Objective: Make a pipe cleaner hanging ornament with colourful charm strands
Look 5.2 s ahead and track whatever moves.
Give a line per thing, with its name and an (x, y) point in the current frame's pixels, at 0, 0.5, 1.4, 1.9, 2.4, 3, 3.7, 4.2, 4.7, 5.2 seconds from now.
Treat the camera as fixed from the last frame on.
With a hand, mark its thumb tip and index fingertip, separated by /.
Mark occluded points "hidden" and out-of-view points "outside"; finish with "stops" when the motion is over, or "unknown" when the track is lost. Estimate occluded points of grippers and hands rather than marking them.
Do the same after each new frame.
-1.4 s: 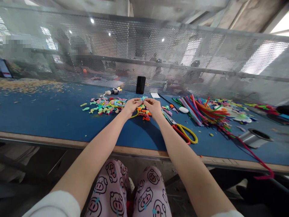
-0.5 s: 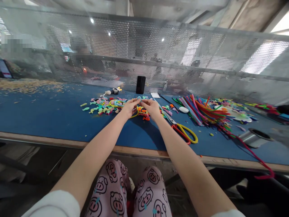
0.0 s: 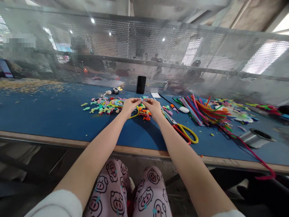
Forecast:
left hand: (142, 101)/(142, 101) (143, 100)/(143, 98) (143, 100)/(140, 96) (142, 101)/(137, 97) (142, 103)/(139, 97) (144, 105)/(142, 99) (139, 104)/(137, 97) (143, 103)/(142, 102) stops
right hand: (142, 101)/(142, 101) (144, 99)/(144, 96) (143, 99)/(143, 98) (143, 100)/(142, 99) (143, 105)/(141, 101) (145, 100)/(151, 98) (144, 100)/(147, 98) (143, 101)/(143, 100) (145, 100)/(147, 99) (144, 100)/(144, 103)

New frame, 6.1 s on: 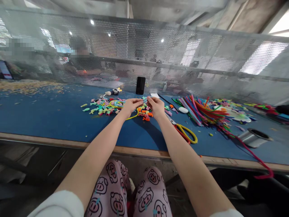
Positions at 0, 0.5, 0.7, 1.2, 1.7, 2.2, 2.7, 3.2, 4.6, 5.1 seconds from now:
left hand: (145, 102)/(143, 101) (144, 100)/(144, 101) (145, 101)/(146, 100) (146, 103)/(145, 104) (146, 102)/(145, 103) (144, 103)/(142, 105) (142, 100)/(141, 102) (144, 100)/(142, 100) (138, 97)/(139, 98) (139, 98)/(140, 98)
right hand: (147, 97)/(149, 100) (146, 96)/(148, 99) (146, 96)/(148, 99) (145, 98)/(147, 98) (146, 97)/(147, 98) (144, 99)/(145, 99) (142, 101)/(143, 102) (142, 102)/(143, 102) (143, 100)/(141, 100) (140, 104)/(139, 105)

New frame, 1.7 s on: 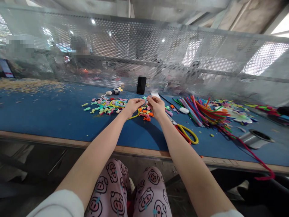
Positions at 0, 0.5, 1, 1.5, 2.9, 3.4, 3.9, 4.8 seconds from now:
left hand: (147, 102)/(146, 103) (145, 103)/(143, 105) (143, 100)/(142, 102) (145, 100)/(143, 100) (139, 97)/(140, 98) (140, 98)/(141, 98) (140, 97)/(141, 97) (142, 101)/(143, 102)
right hand: (147, 97)/(148, 98) (145, 99)/(146, 99) (143, 101)/(145, 102) (143, 102)/(144, 102) (144, 100)/(142, 100) (141, 104)/(140, 105) (140, 104)/(141, 106) (144, 101)/(143, 101)

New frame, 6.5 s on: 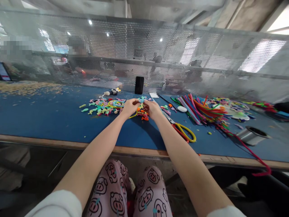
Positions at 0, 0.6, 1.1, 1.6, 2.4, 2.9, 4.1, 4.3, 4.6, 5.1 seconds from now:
left hand: (140, 104)/(141, 103) (142, 100)/(142, 102) (141, 100)/(140, 101) (139, 101)/(140, 101) (138, 99)/(137, 96) (139, 101)/(138, 97) (140, 104)/(141, 101) (140, 102)/(136, 98) (141, 102)/(135, 99) (140, 106)/(135, 101)

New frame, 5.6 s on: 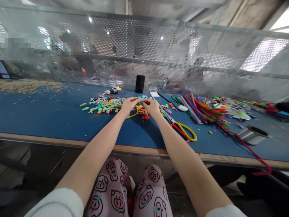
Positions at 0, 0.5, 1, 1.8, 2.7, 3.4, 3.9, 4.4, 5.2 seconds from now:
left hand: (141, 100)/(140, 100) (140, 100)/(139, 102) (140, 99)/(138, 101) (141, 103)/(140, 106) (140, 104)/(139, 107) (139, 101)/(140, 102) (140, 100)/(140, 103) (139, 102)/(139, 105) (143, 101)/(141, 101)
right hand: (141, 103)/(141, 104) (142, 101)/(142, 98) (141, 102)/(140, 102) (142, 102)/(140, 103) (141, 104)/(140, 106) (144, 99)/(143, 98) (141, 101)/(139, 100) (139, 105)/(138, 101) (145, 99)/(144, 99)

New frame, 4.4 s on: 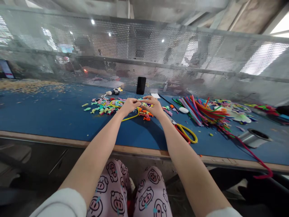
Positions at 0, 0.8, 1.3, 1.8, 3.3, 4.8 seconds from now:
large scissors with red and yellow handles: (181, 130) (181, 130) (181, 130) (181, 130) (181, 124) (151, 107)
left hand: (141, 103)/(140, 107) (144, 102)/(142, 102) (144, 102)/(142, 104) (140, 98)/(140, 99) (139, 98)/(137, 98) (144, 97)/(144, 99)
right hand: (140, 106)/(140, 102) (146, 100)/(146, 101) (144, 101)/(145, 103) (144, 102)/(144, 102) (182, 123)/(187, 119) (148, 110)/(154, 109)

